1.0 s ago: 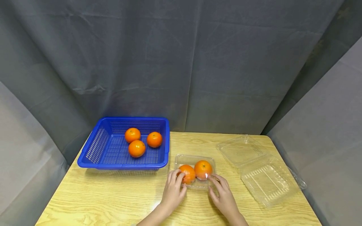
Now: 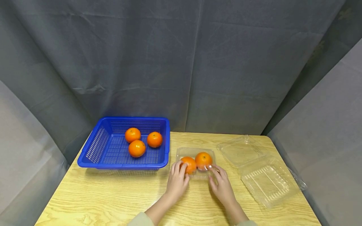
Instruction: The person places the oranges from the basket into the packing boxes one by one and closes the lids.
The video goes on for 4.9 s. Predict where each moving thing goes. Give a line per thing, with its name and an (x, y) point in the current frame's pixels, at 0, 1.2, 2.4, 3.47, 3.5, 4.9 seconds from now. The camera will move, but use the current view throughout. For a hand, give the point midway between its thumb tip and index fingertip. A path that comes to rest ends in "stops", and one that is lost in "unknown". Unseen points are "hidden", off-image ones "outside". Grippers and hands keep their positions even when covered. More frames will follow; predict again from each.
small clear clamshell box with two oranges: (196, 163) (194, 149) (193, 141) stops
left hand: (192, 168) (192, 152) (191, 144) (191, 142) (191, 142) (214, 158)
right hand: (213, 171) (212, 155) (210, 145) (210, 144) (210, 144) (247, 164)

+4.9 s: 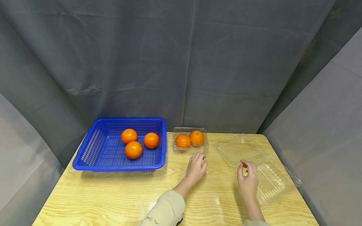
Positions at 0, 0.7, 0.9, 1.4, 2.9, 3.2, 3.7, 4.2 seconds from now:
large clear clamshell box: (256, 166) (256, 166) (256, 166) (256, 166) (252, 171) (251, 171) (252, 172) (248, 171)
left hand: (211, 158) (225, 162) (228, 164) (236, 167) (237, 168) (236, 168) (236, 168) (232, 167)
right hand: (244, 162) (270, 176) (274, 179) (277, 185) (278, 199) (276, 199) (276, 198) (286, 190)

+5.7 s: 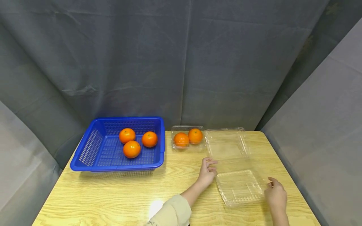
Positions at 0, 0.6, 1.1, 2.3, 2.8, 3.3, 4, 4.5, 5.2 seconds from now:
large clear clamshell box: (235, 167) (227, 165) (221, 164) (203, 162) (198, 162) (195, 161) stops
left hand: (219, 164) (211, 164) (205, 163) (186, 159) (181, 157) (178, 157) (176, 156) (177, 157) (184, 159)
right hand: (273, 180) (264, 178) (257, 177) (236, 179) (231, 179) (226, 177) (222, 170) stops

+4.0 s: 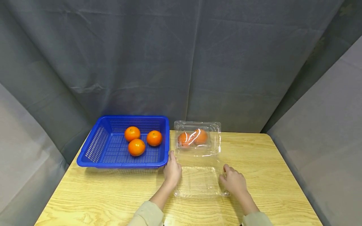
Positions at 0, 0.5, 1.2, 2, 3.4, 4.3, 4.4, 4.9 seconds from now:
left hand: (180, 156) (181, 157) (187, 159) (175, 144) (148, 140) (148, 144) stops

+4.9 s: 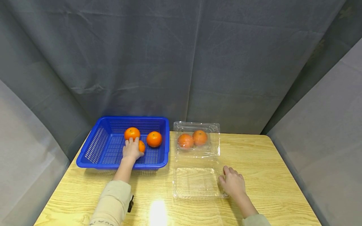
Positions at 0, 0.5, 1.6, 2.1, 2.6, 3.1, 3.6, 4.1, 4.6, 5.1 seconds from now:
orange: (137, 148) (141, 142) (158, 135) (172, 140) (187, 149) (198, 158) (206, 164) (208, 169) (211, 171) (211, 171)
left hand: (148, 144) (151, 139) (167, 134) (179, 138) (194, 148) (205, 157) (213, 163) (216, 167) (217, 169) (218, 169)

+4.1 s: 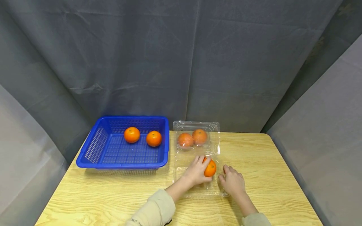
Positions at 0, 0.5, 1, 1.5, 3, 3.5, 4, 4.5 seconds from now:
left hand: (216, 166) (217, 168) (218, 168) (216, 166) (215, 166) (209, 156) (189, 141) (174, 135)

